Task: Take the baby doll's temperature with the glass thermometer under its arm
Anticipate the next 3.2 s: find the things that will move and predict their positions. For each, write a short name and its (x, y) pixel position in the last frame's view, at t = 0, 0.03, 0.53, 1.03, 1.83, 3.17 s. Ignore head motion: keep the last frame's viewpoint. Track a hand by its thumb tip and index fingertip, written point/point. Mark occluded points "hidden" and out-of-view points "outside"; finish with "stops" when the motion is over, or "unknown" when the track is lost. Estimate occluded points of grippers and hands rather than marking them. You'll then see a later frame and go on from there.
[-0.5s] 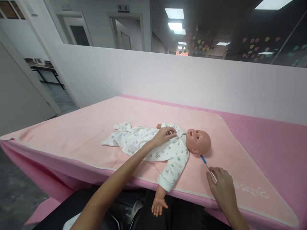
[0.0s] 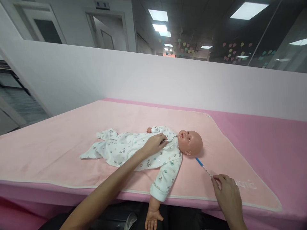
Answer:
glass thermometer with blue cap: (206, 170) (206, 170) (186, 138) hidden hidden hidden
left hand: (169, 141)/(167, 143) (168, 139)/(166, 142) (166, 121)/(162, 123) (168, 123)/(165, 125) (152, 134)/(157, 130) (163, 127)/(160, 133)
right hand: (215, 178)/(214, 179) (217, 178)/(215, 179) (196, 140)/(194, 142) (169, 133)/(167, 137) (177, 131)/(176, 135) (176, 130)/(177, 136)

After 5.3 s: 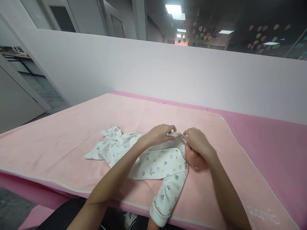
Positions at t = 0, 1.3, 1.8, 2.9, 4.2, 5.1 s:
left hand: (175, 139)/(176, 134) (174, 137)/(175, 141) (169, 140)/(175, 141) (175, 148)/(177, 149) (175, 147)/(177, 145) (175, 150)/(177, 147)

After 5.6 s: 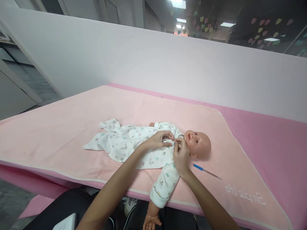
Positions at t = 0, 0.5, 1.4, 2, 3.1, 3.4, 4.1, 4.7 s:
left hand: (173, 145)/(174, 142) (173, 144)/(174, 139) (135, 147)/(142, 147) (162, 146)/(163, 139) (160, 147)/(161, 145) (161, 148)/(161, 146) (160, 147)/(161, 147) (159, 146)/(160, 146)
right hand: (177, 143)/(174, 142) (175, 144)/(171, 142) (163, 145)/(162, 141) (165, 146)/(162, 146) (164, 147)/(161, 147) (164, 147)/(162, 147) (166, 146)/(162, 147) (163, 149)/(162, 148)

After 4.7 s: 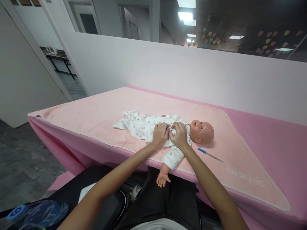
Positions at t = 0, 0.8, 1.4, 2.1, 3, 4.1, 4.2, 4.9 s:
left hand: (169, 128)/(170, 129) (155, 132)/(160, 129) (153, 129)/(157, 125) (159, 131)/(161, 128) (159, 130)/(162, 130) (161, 129)/(162, 127) (162, 130)/(164, 130) (161, 133)/(163, 130)
right hand: (172, 130)/(171, 129) (167, 129)/(165, 130) (162, 131)/(160, 131) (162, 129)/(161, 130) (163, 129)/(161, 130) (167, 127)/(166, 127) (167, 127)/(166, 128) (168, 129)/(168, 126)

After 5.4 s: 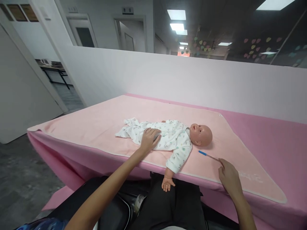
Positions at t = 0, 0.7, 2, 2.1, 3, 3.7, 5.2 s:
glass thermometer with blue cap: (211, 157) (211, 157) (231, 128) (271, 111) (208, 151) (208, 146) (208, 158)
left hand: (160, 135)/(161, 132) (153, 131)/(153, 126) (152, 132)/(154, 132) (152, 132)/(154, 132) (152, 132)/(155, 133) (152, 132)/(155, 133) (182, 132)/(184, 131)
right hand: (222, 166)/(218, 159) (224, 164)/(223, 165) (236, 126)/(228, 128) (258, 116)/(241, 117) (207, 145)/(205, 150) (213, 145)/(207, 145) (184, 136)/(177, 128)

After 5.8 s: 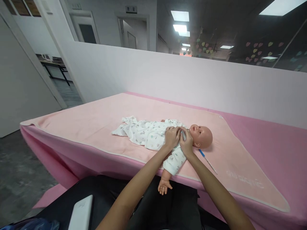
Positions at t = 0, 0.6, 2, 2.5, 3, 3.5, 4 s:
left hand: (179, 130)/(181, 131) (180, 130)/(182, 131) (171, 134)/(172, 134) (170, 132)/(170, 133) (172, 134)/(172, 133) (166, 134)/(164, 134) (159, 130)/(162, 132)
right hand: (183, 134)/(180, 128) (184, 134)/(181, 128) (181, 136)/(177, 131) (173, 132)/(170, 133) (175, 132)/(172, 133) stops

